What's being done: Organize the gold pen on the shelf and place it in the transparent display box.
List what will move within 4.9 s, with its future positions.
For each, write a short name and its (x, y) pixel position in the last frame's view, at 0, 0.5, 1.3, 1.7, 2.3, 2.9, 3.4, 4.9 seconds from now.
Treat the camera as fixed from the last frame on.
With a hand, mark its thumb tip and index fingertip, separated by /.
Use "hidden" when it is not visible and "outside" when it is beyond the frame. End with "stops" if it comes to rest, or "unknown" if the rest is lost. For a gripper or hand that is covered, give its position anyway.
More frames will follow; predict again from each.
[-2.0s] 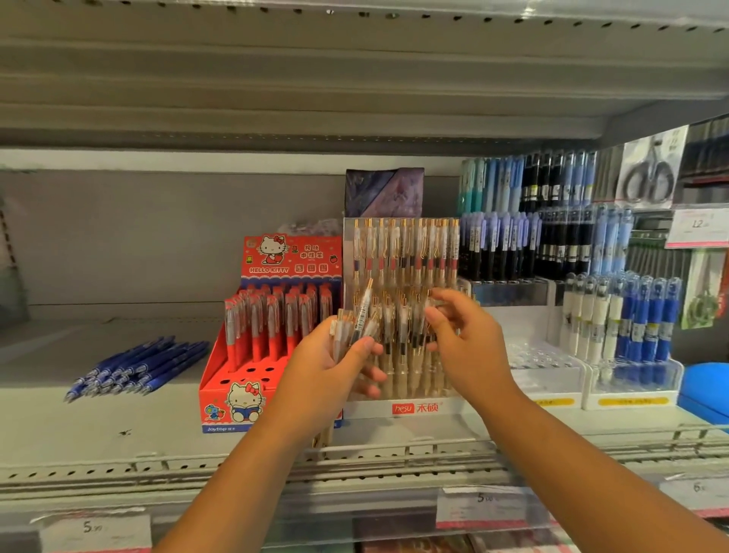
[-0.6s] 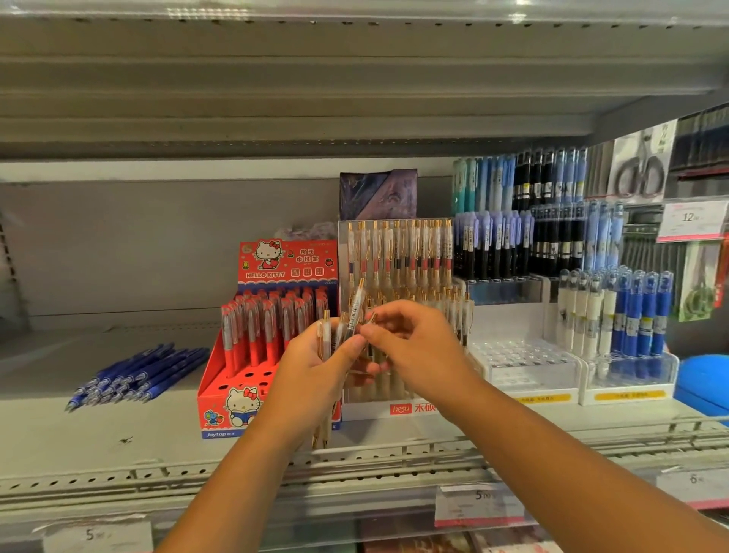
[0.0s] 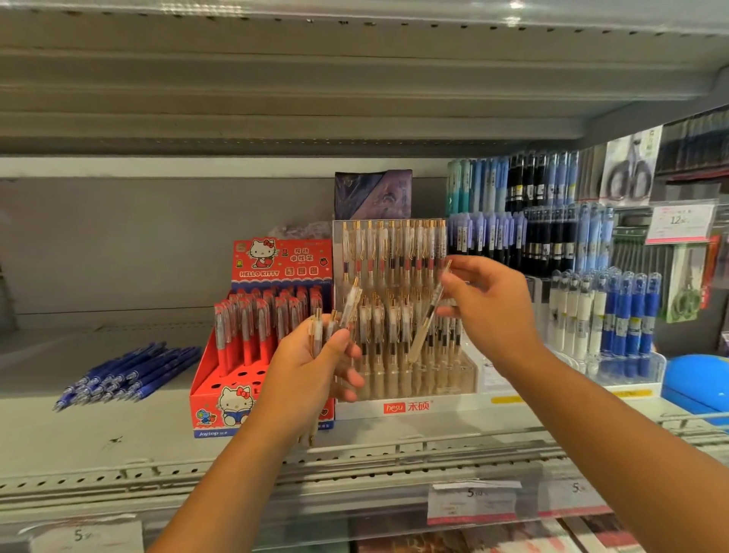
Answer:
bunch of gold pens: (326, 351) (330, 349) (332, 352) (332, 355) (322, 346) (340, 342) (344, 340) hidden
gold pen: (428, 315) (431, 339) hidden hidden hidden hidden hidden hidden
gold pen: (347, 312) (355, 315) (358, 321) (369, 329) (440, 317) (445, 325) (437, 346) hidden
gold pen: hidden hidden hidden hidden hidden (351, 331) (356, 333) (463, 313)
gold pen: hidden hidden hidden hidden hidden (335, 342) (336, 342) (355, 375)
left hand: (342, 331)/(353, 334) (347, 335)/(357, 332) (354, 338)/(366, 337) (354, 336)/(374, 335) (344, 321)/(355, 340) (346, 338)/(363, 333) (354, 342)/(364, 328) (354, 341)/(362, 317)
right hand: (446, 276)/(444, 256) (420, 308)/(421, 289) (367, 309)/(373, 287) (375, 309)/(386, 293) (451, 281)/(458, 264) (452, 284)/(453, 264) (432, 314)/(436, 293) (472, 279)/(476, 266)

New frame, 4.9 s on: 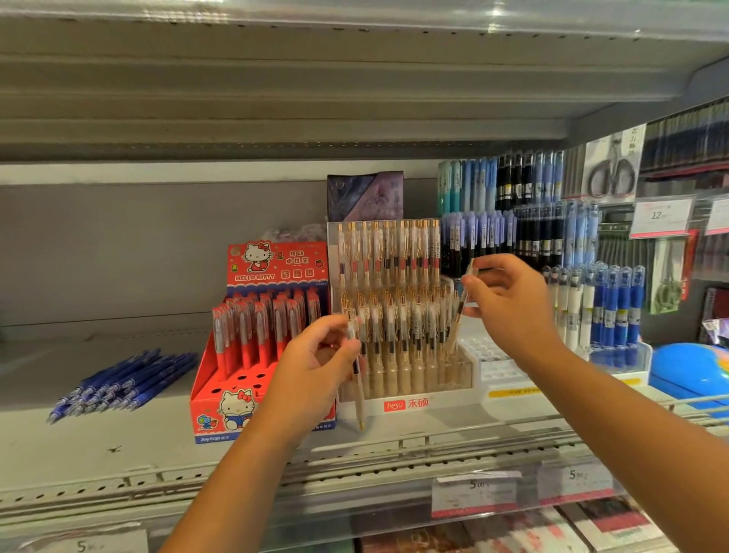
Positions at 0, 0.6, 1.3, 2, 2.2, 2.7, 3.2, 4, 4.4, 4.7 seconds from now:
gold pen: (459, 310) (447, 340) hidden hidden hidden hidden hidden hidden hidden hidden
gold pen: (357, 374) (364, 379) (471, 311) (464, 316) (461, 328) stops
left hand: (354, 340)/(362, 316) (361, 350)/(361, 319) (473, 297)/(459, 254) (434, 342)/(431, 274) (435, 341)/(431, 274) (435, 342)/(428, 273) (435, 342)/(427, 274) (430, 343)/(428, 273) stops
right hand: (466, 276)/(470, 264) (449, 317)/(446, 296) (456, 320)/(474, 288) (448, 321)/(465, 270) (453, 324)/(458, 288) (455, 326)/(459, 287) (449, 328)/(454, 287) (449, 330)/(448, 287) (451, 331)/(458, 290) (454, 328)/(456, 287)

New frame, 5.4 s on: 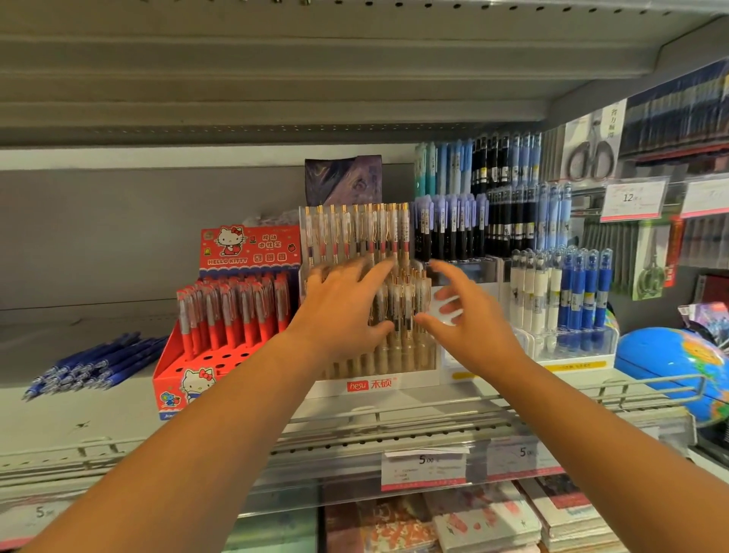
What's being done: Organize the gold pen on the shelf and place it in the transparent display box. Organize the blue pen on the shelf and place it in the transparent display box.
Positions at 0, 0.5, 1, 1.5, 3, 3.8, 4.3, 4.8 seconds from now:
bunch of blue pens: (93, 364) (93, 364) (93, 364) (93, 364) (70, 367) (76, 364) (68, 362) (29, 313)
blue pen: hidden hidden hidden hidden (85, 350) (84, 335) (69, 317) outside
left hand: (395, 317)/(393, 249) (251, 353)/(254, 313) (7, 388)/(21, 363) (80, 341)/(80, 351) (103, 362)/(70, 379) (87, 373)/(80, 366) (80, 369)/(84, 356) (39, 314)/(46, 295)
right hand: (415, 311)/(429, 260) (274, 354)/(269, 326) (72, 360)/(84, 340) (105, 337)/(118, 347) (115, 354)/(127, 355) (123, 330)/(132, 342) (121, 310)/(124, 321) (87, 272)/(75, 283)

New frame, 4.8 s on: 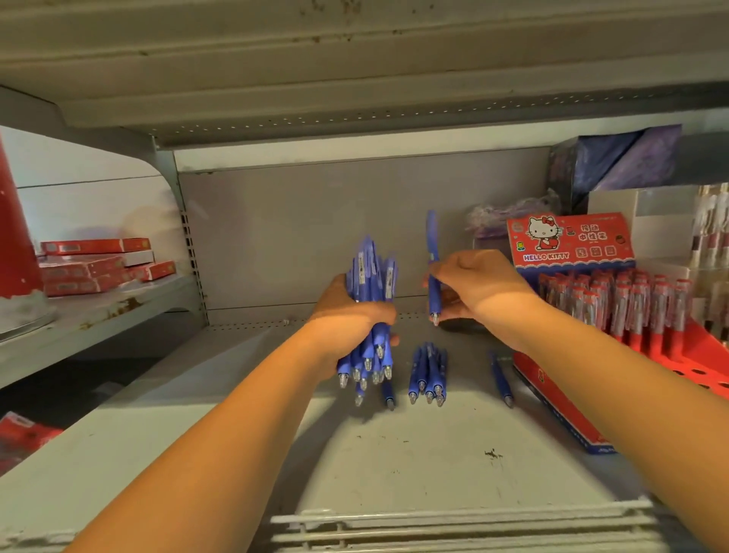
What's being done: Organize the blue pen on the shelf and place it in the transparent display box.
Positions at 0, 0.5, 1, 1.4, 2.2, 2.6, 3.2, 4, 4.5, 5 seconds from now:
bunch of blue pens: (368, 317) (566, 322) outside outside outside outside outside outside outside outside
blue pen: (434, 268) (720, 306) hidden outside outside outside outside stops
left hand: (391, 319)/(383, 297) (628, 322)/(598, 283) outside outside outside outside outside outside outside outside
right hand: (430, 270)/(425, 283) (658, 313)/(637, 278) outside outside outside outside outside outside outside outside

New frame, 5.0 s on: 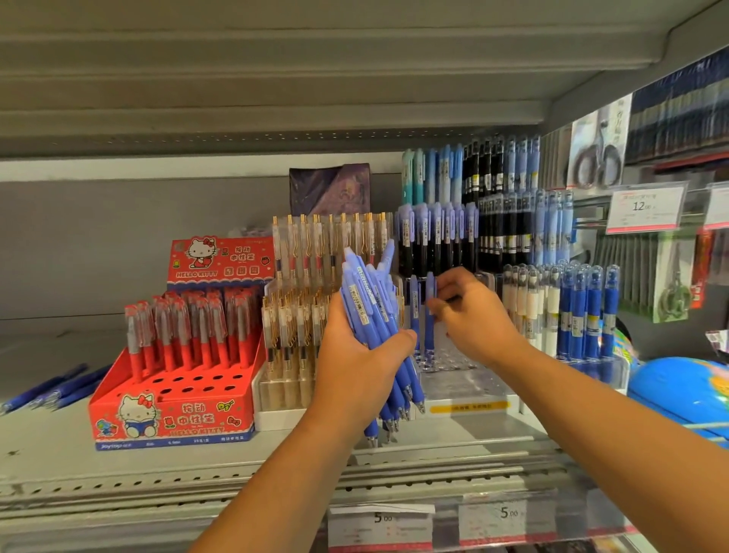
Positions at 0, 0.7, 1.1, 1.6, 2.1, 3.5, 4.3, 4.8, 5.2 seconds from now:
bunch of blue pens: (379, 340) (377, 339) (375, 340) (374, 340) (370, 337) (368, 338) (361, 336) (367, 335) (368, 337)
blue pen: hidden hidden (395, 329) (402, 332) (431, 316) (442, 320) stops
blue pen: hidden hidden hidden hidden (390, 313) (390, 312) (420, 313) (465, 290) (459, 305)
left hand: (411, 327)/(375, 274) (407, 331)/(379, 284) (412, 332)/(380, 280) (408, 324)/(373, 282) (394, 326)/(362, 280) (395, 321)/(366, 288) (388, 318)/(373, 302) (395, 320)/(376, 294) (395, 322)/(377, 297)
right hand: (429, 296)/(433, 284) (433, 281)/(441, 268) (392, 305)/(393, 286) (405, 302)/(402, 304) (459, 261)/(455, 261) (438, 274)/(442, 257) (427, 289)/(418, 276) (471, 263)/(471, 235) (459, 278)/(465, 250)

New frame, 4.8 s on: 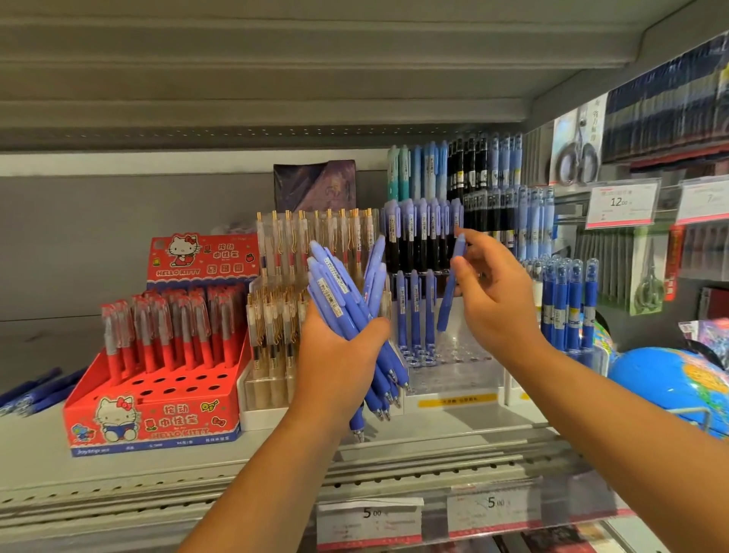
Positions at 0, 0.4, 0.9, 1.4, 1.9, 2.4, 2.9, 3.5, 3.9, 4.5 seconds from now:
bunch of blue pens: (354, 331) (355, 333) (355, 333) (353, 332) (356, 333) (354, 332) (363, 334) (364, 334) (363, 334) (370, 339)
blue pen: (451, 284) (446, 299) (442, 310) stops
blue pen: (375, 299) (377, 300) (379, 302) (389, 304) (404, 311) (452, 293) (458, 288) (456, 305) (454, 306) hidden
blue pen: (372, 269) (375, 270) (377, 272) (387, 273) (394, 283) (381, 276) (394, 279) (394, 280) (398, 282) (409, 296)
left hand: (383, 316)/(363, 290) (382, 318)/(364, 292) (383, 314)/(362, 287) (381, 311)/(363, 292) (386, 314)/(370, 299) (382, 316)/(358, 289) (390, 319)/(367, 288) (393, 319)/(374, 296) (393, 317)/(371, 289) (399, 326)/(386, 300)
right hand: (456, 258)/(457, 230) (445, 274)/(451, 245) (440, 294)/(448, 276) (415, 283)/(414, 284) (416, 297)/(418, 288) (464, 253)/(472, 234) (458, 256)/(462, 245) (475, 301)/(467, 261) (458, 295)/(462, 269) (418, 294)/(416, 262)

